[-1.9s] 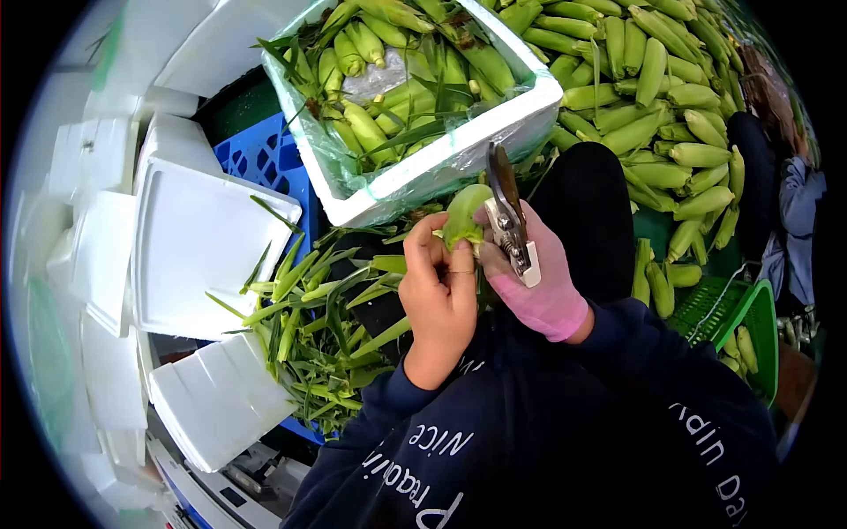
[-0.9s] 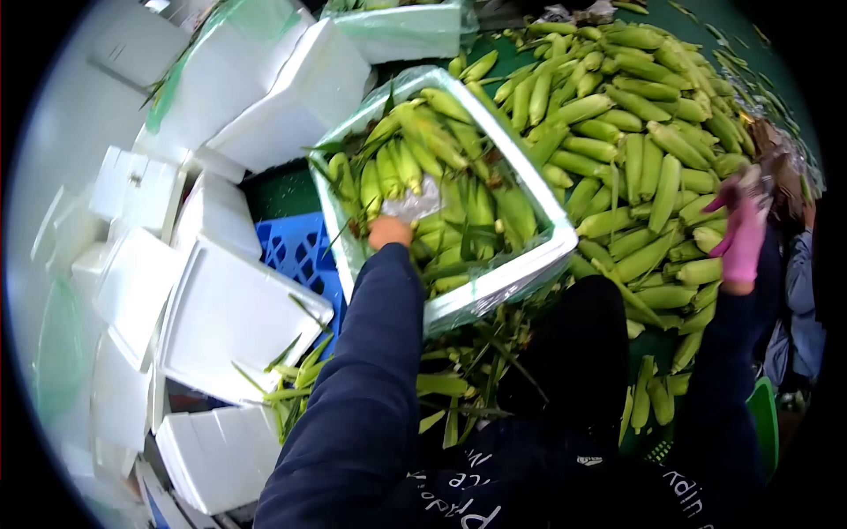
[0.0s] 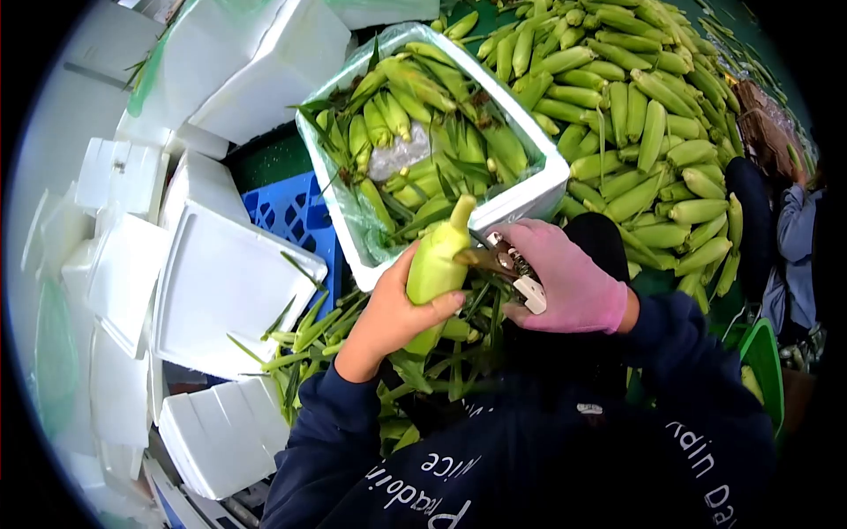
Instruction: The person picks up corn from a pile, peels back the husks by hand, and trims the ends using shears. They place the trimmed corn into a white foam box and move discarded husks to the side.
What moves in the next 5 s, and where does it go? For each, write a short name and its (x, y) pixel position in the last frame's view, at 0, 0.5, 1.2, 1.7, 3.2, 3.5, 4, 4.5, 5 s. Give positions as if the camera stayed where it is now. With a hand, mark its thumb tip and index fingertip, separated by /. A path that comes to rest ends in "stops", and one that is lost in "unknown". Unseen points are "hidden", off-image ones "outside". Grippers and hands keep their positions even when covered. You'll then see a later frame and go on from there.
pruning shears with pink handles: (511, 268) (479, 341) (423, 381) (424, 339) (532, 302) (584, 265) (585, 272) (607, 271) (601, 273)
ear of corn: (435, 275) (412, 365) (303, 349) (345, 339) (489, 305) (531, 293) (563, 287) (582, 284) (576, 286)
left hand: (462, 299)/(442, 244) (432, 362)/(433, 336) (280, 349)/(280, 332) (316, 345)/(324, 325) (490, 315)/(472, 332) (492, 282)/(499, 299) (532, 273)/(527, 271) (541, 264)/(537, 252) (535, 265)/(533, 258)
right hand: (510, 303)/(501, 239) (485, 368)/(481, 337) (426, 420)/(410, 387) (415, 367)/(417, 359) (506, 321)/(505, 290) (565, 289)/(545, 269) (573, 292)/(560, 274) (599, 299)/(585, 276) (590, 303)/(579, 277)

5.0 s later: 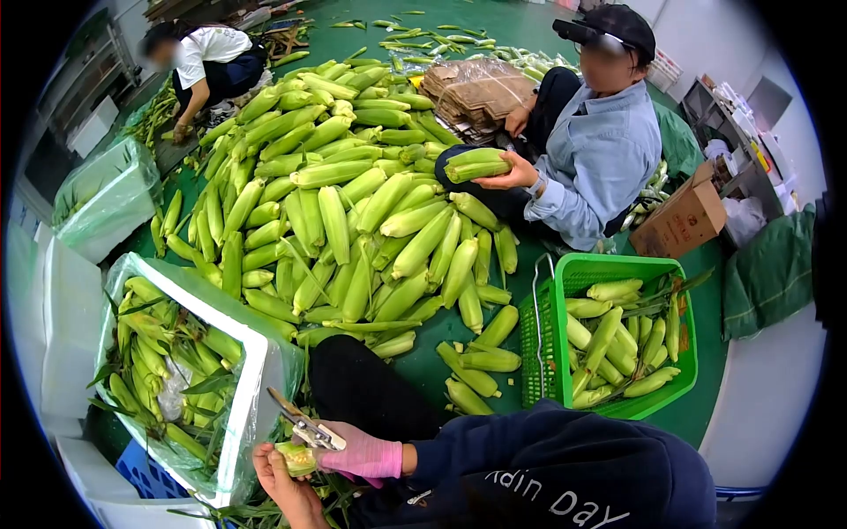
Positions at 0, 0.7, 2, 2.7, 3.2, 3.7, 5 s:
pruning shears with pink handles: (312, 431) (325, 406) (384, 190) (376, 454) (386, 438) stops
ear of corn: (296, 459) (296, 454) (344, 215) hidden hidden hidden hidden
ear of corn: hidden hidden hidden hidden (217, 350) (201, 393) (234, 435)
left hand: (272, 452)/(270, 446) (264, 452)/(259, 442) (268, 468)/(269, 453) (192, 370)/(192, 358) (201, 338)/(207, 337) (203, 411)/(199, 393) (225, 462)/(248, 429)
right hand: (317, 462)/(297, 447) (324, 428)/(304, 419) (369, 213)/(365, 215) (380, 480)/(366, 474) (392, 450)/(372, 460) stops

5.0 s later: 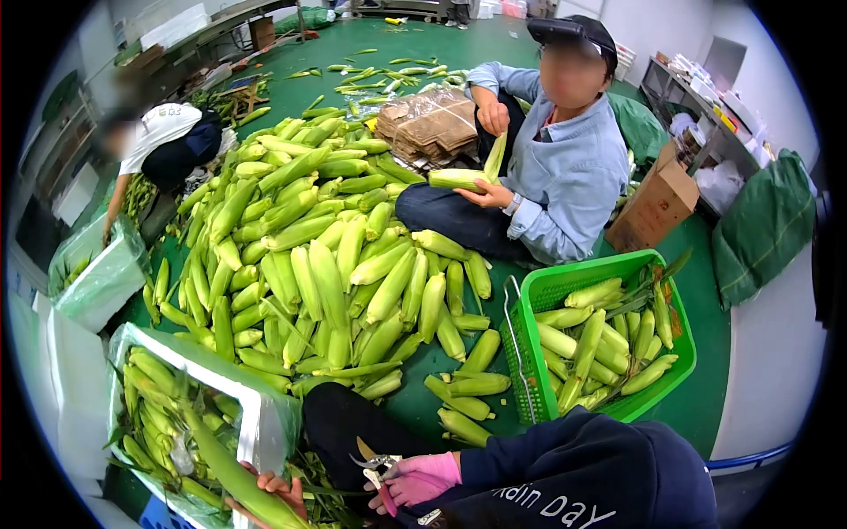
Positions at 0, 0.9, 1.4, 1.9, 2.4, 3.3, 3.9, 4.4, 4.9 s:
pruning shears with pink handles: (379, 471) (296, 522) outside outside outside outside outside outside outside
ear of corn: (238, 479) outside outside outside outside outside outside outside outside
left hand: (233, 502)/(250, 473) outside outside outside outside outside outside unknown
right hand: (387, 478)/(370, 492) outside/(295, 528) outside outside outside outside outside outside outside

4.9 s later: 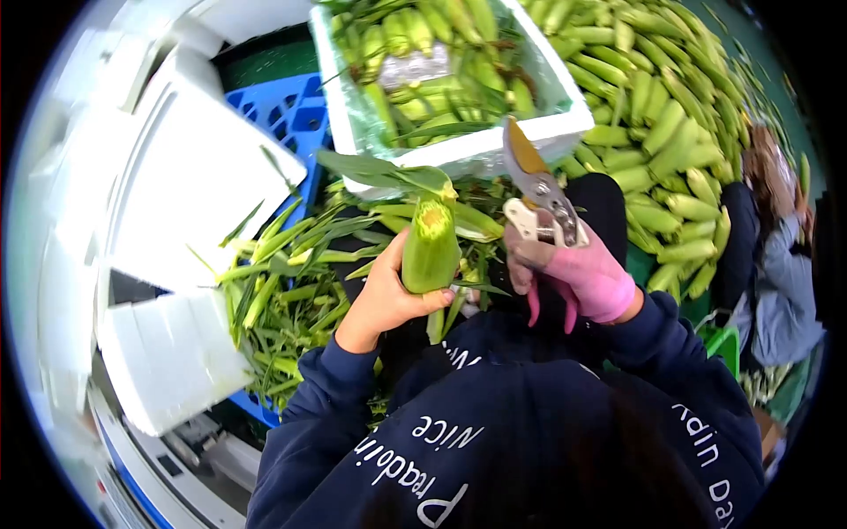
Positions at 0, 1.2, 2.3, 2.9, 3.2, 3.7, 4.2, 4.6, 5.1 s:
pruning shears with pink handles: (545, 214) (612, 211) (630, 167) (582, 204) (546, 207) (489, 258) (560, 219) (453, 275) (480, 228)
ear of corn: (430, 245) (535, 212) hidden hidden hidden hidden hidden hidden hidden
ear of corn: (380, 111) (380, 111) (377, 90) (393, 140) (461, 204) (418, 279) (321, 224) (304, 219) (377, 219)
left hand: (451, 296)/(441, 232) (532, 195)/(524, 187) (398, 104)/(385, 82) (386, 117)/(406, 126) (473, 251)/(444, 174) (383, 280)/(422, 225) (272, 244)/(305, 219) (256, 242)/(275, 218) (335, 227)/(366, 210)
right hand: (517, 252)/(513, 249) (580, 236)/(570, 212) (632, 172)/(617, 162) (578, 237)/(559, 195) (550, 244)/(537, 182) (498, 289)/(487, 267) (561, 220)/(537, 217) (449, 307)/(443, 278) (470, 270)/(461, 244)

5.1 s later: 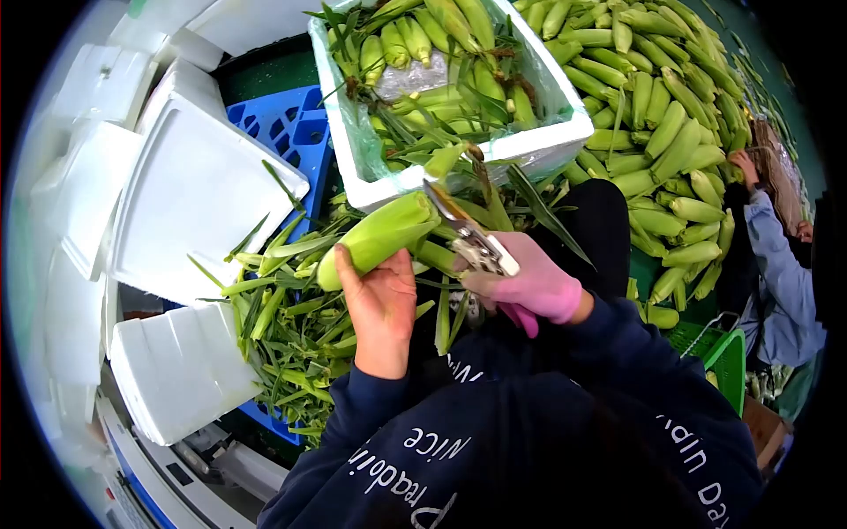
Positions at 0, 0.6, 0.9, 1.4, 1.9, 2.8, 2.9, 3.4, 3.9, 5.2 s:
pruning shears with pink handles: (479, 246) (550, 221) (549, 230) (624, 198) (749, 131) (563, 208) (556, 213) (536, 226) (550, 213) (480, 261)
ear of corn: (379, 237) (472, 239) (532, 224) (579, 206) (745, 92) hidden hidden hidden hidden hidden
ear of corn: hidden hidden hidden hidden (486, 87) (485, 202) (489, 207) (361, 218) (377, 243) (409, 289)
left hand: (337, 246)/(367, 228) (418, 236)/(458, 233) (512, 247)/(490, 253) (491, 178)/(507, 209) (502, 98)/(489, 100) (481, 243)/(450, 196) (485, 247)/(454, 204) (323, 216)/(375, 191) (341, 216)/(377, 213) (420, 280)/(433, 257)
right hand: (469, 288)/(461, 261) (526, 243)/(512, 233) (529, 250)/(526, 229) (623, 207)/(600, 190) (746, 132)/(738, 113) (563, 248)/(557, 196) (553, 245)/(556, 195) (521, 238)/(508, 222) (516, 240)/(508, 224) (477, 303)/(469, 256)

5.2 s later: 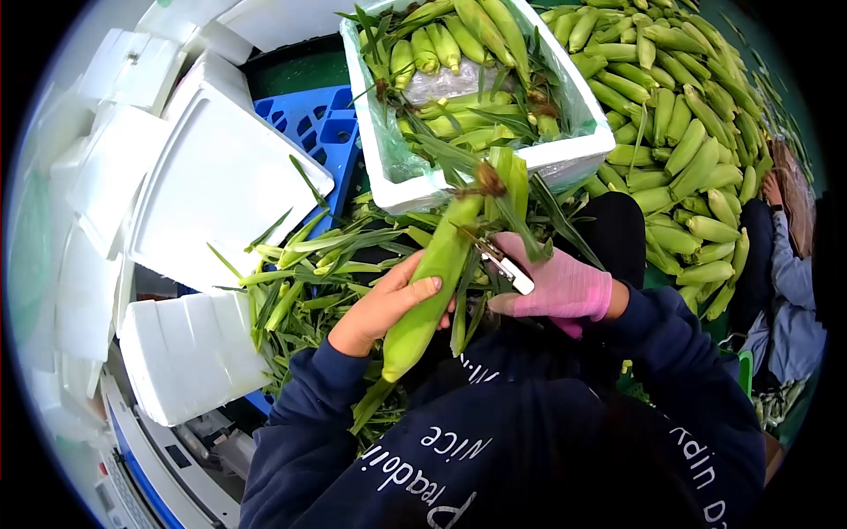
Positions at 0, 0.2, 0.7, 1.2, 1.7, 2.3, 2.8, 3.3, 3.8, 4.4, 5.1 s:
pruning shears with pink handles: (500, 264) (504, 268) (533, 237) (625, 227) (782, 143) (669, 211) (611, 200) (552, 215) (504, 261) (493, 183) (510, 213)
ear of corn: (430, 288) (425, 297) (474, 269) (533, 237) hidden hidden hidden hidden hidden hidden hidden
ear of corn: hidden hidden hidden hidden (507, 142) (536, 100) (472, 170) (484, 207) (435, 273) (427, 259) (320, 253)
green corn husk: hidden hidden hidden hidden hidden hidden hidden hidden hidden (459, 178) (498, 277)
left hand: (442, 280)/(454, 259) (437, 286)/(454, 272) (490, 301)/(466, 233) (497, 233)/(529, 212) (532, 88)/(531, 90) (505, 131)/(515, 136) (492, 241)/(468, 210) (469, 272)/(446, 229) (430, 346)/(426, 316) (424, 334)/(398, 280) (345, 304)/(330, 271)
right hand: (495, 305)/(490, 259) (507, 301)/(503, 274) (517, 263)/(505, 255) (595, 250)/(579, 224) (774, 137)/(759, 130) (658, 213)/(650, 199) (600, 246)/(597, 177) (549, 245)/(552, 214) (505, 296)/(497, 280) (470, 217)/(460, 197) (493, 238)/(500, 222)

